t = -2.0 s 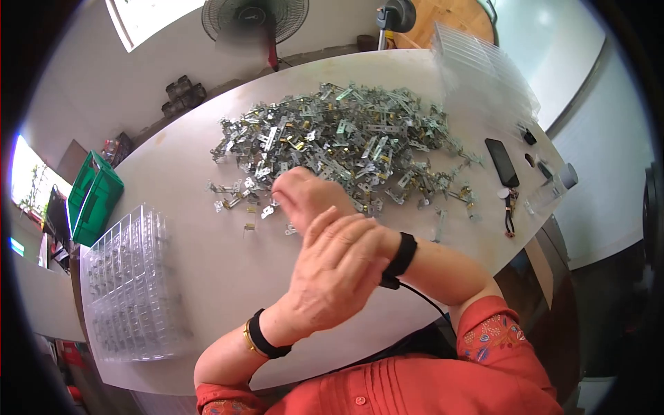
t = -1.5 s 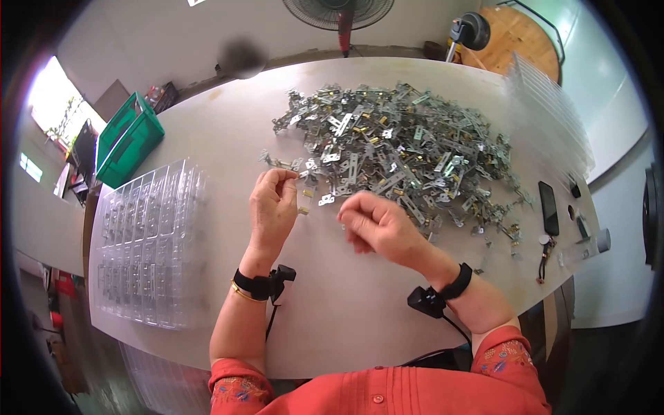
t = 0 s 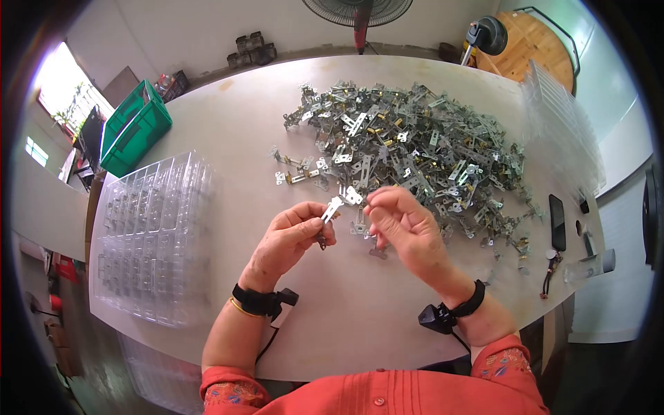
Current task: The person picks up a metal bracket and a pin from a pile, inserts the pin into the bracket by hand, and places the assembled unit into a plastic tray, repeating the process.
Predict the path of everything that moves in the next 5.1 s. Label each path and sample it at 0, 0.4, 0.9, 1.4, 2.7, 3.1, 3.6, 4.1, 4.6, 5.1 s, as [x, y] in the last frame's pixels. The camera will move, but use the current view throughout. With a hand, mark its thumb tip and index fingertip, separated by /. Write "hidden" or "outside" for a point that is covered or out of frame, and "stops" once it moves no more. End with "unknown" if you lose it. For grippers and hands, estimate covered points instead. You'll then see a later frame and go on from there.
slotted metal bracket with brass fittings: [333, 211] [348, 229] [337, 223] [315, 220] [325, 230] [315, 225] [315, 227] [322, 232] [337, 241] [329, 240]
thin metal pin: [366, 205] [361, 207] [338, 203] [334, 205] [330, 219] [341, 206] [339, 215] [338, 218] [341, 221] [345, 225]
left hand: [316, 217]/[331, 213] [333, 236]/[348, 232] [336, 231]/[346, 223] [308, 206]/[326, 218] [332, 229]/[333, 237] [308, 208]/[324, 223] [308, 208]/[325, 224] [319, 218]/[331, 231] [330, 233]/[336, 246] [329, 228]/[337, 248]
right hand: [373, 218]/[366, 215] [369, 214]/[363, 211] [344, 211]/[340, 212] [343, 211]/[339, 216] [338, 225]/[340, 227] [346, 215]/[347, 219] [347, 223]/[352, 224] [345, 227]/[348, 227] [352, 230]/[344, 233] [349, 236]/[351, 233]

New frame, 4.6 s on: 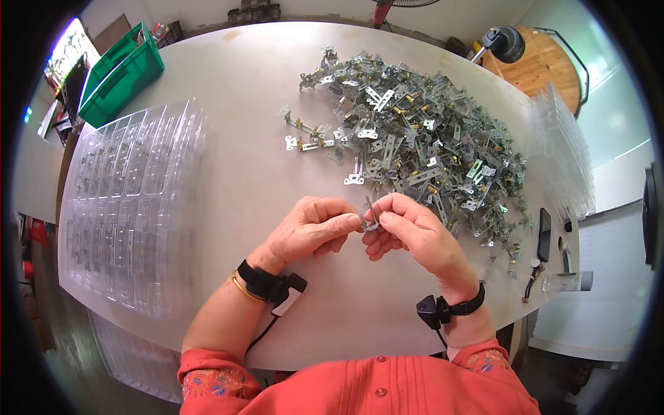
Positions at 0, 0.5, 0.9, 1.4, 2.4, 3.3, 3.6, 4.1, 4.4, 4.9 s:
slotted metal bracket with brass fittings: [358, 225] [353, 223] [339, 224] [352, 192] [345, 203] [345, 212] [350, 223] [338, 201] [338, 204] [354, 214]
thin metal pin: [369, 204] [381, 211] [369, 216] [393, 188] [364, 203] [363, 211] [370, 203] [369, 197] [369, 200] [365, 201]
left hand: [357, 216]/[357, 230] [358, 211]/[359, 233] [342, 191]/[360, 230] [338, 197]/[359, 172] [350, 202]/[354, 209] [358, 223]/[353, 220] [364, 234]/[357, 229] [341, 198]/[349, 207] [344, 201]/[348, 210] [360, 224]/[354, 224]
right hand: [382, 216]/[370, 218] [384, 224]/[387, 221] [374, 232]/[376, 225] [398, 194]/[388, 196] [372, 216]/[373, 216] [371, 220]/[369, 214] [374, 217]/[377, 213] [378, 209]/[376, 211] [378, 211]/[377, 211] [384, 207]/[374, 203]

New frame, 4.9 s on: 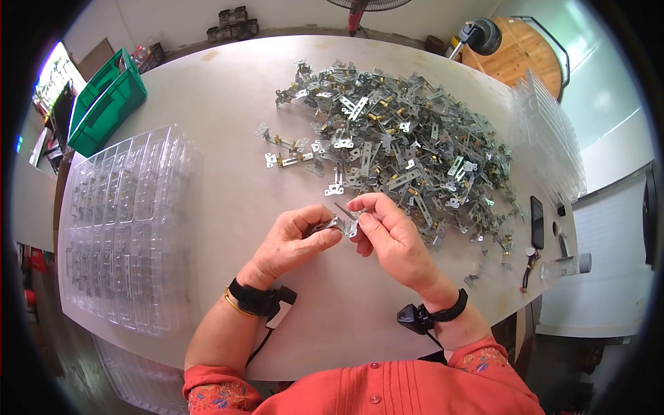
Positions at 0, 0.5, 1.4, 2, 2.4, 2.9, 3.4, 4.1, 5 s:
slotted metal bracket with brass fittings: [334, 224] [337, 237] [352, 224] [340, 204] [345, 211] [339, 206] [351, 217] [352, 216] [326, 206]
thin metal pin: [343, 211] [349, 211] [363, 201] [355, 204] [352, 212] [348, 213] [364, 196] [367, 193] [311, 280]
left hand: [341, 233]/[336, 233] [347, 247]/[341, 240] [336, 228]/[347, 235] [335, 220]/[338, 207] [340, 227]/[339, 209] [337, 221]/[335, 210] [338, 228]/[347, 230] [343, 236]/[339, 218] [329, 210]/[329, 203]
right hand: [362, 214]/[353, 211] [357, 218]/[356, 210] [375, 209]/[372, 205] [367, 214]/[366, 207] [362, 220]/[363, 212] [359, 223]/[361, 221] [377, 209]/[371, 203] [377, 205]/[372, 201] [325, 280]/[322, 285]

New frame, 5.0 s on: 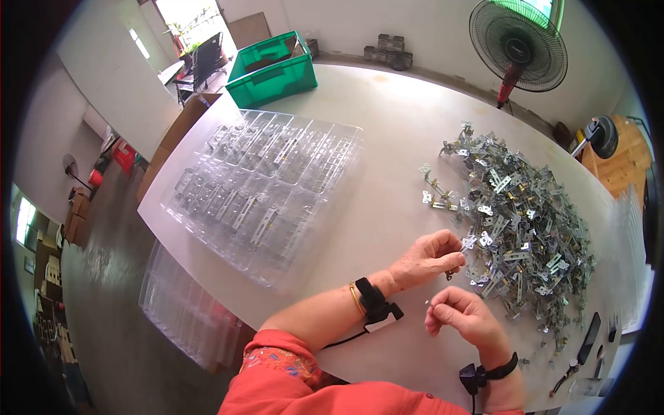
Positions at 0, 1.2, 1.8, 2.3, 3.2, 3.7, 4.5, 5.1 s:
slotted metal bracket with brass fittings: [460, 252] [469, 246] [397, 170] [297, 144] [301, 150] [303, 145] hidden hidden
thin metal pin: [427, 303] [415, 322] stops
left hand: [462, 256]/[461, 251] [470, 250]/[468, 247] [396, 177]/[392, 176] [299, 145]/[289, 145] [308, 161]/[295, 155] [303, 158]/[293, 153] [446, 213]/[438, 199] [430, 217]/[427, 209]
right hand: [438, 307]/[433, 310] [427, 325]/[421, 330] stops

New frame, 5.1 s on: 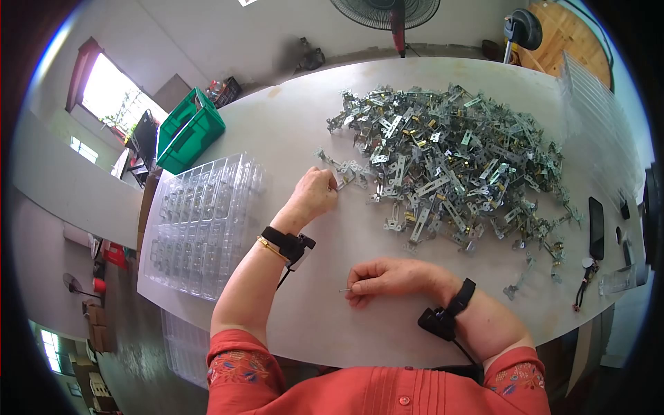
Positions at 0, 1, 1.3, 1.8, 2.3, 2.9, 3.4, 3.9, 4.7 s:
slotted metal bracket with brass fittings: [345, 179] [371, 212] [378, 203] [368, 198] [378, 216] [383, 220] [378, 217] [359, 221] [373, 220]
thin metal pin: [344, 290] [344, 293] [344, 292] [358, 231] [389, 194] [387, 200] [379, 206] [378, 209] [374, 219]
left hand: [332, 193]/[330, 186] [358, 212]/[371, 212] [349, 211]/[364, 210] [337, 208]/[352, 206] [345, 223]/[358, 224] [362, 231]/[373, 212] [365, 223]/[376, 221] [351, 207]/[362, 218] [362, 217]/[369, 222]
right hand: [352, 287]/[352, 295] [352, 290]/[354, 298] [351, 290]/[353, 299] [372, 236]/[365, 237] [394, 203]/[392, 203] [394, 205]/[391, 208] [386, 215]/[385, 213] [386, 216]/[385, 219] [382, 223]/[384, 216]

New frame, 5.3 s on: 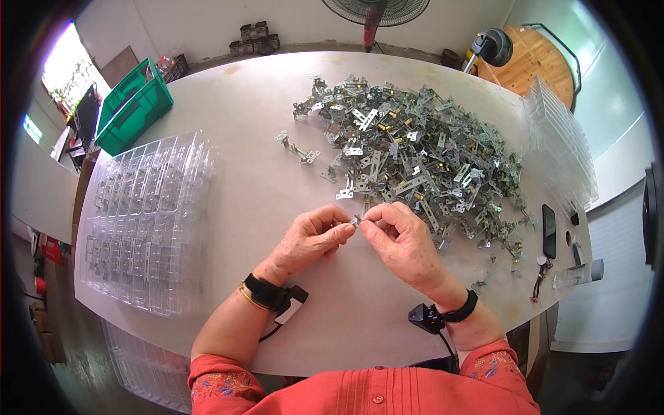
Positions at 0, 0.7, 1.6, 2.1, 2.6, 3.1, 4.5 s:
slotted metal bracket with brass fittings: [348, 223] [325, 218] [335, 224] [354, 228] [351, 226] [334, 230] [334, 219]
thin metal pin: [359, 218] [363, 208] [361, 210] [359, 212] [372, 205] [353, 221] [355, 214]
left hand: [350, 226]/[351, 229] [326, 202]/[336, 211] [338, 215]/[342, 220] [349, 229]/[350, 236] [347, 222]/[350, 233] [328, 205]/[349, 232] [340, 217]/[345, 224]
right hand: [366, 225]/[370, 221] [370, 218]/[369, 217] [372, 218]/[372, 213] [372, 216]/[365, 221] [378, 216]/[379, 214] [364, 232]/[364, 226] [364, 225]/[362, 224]

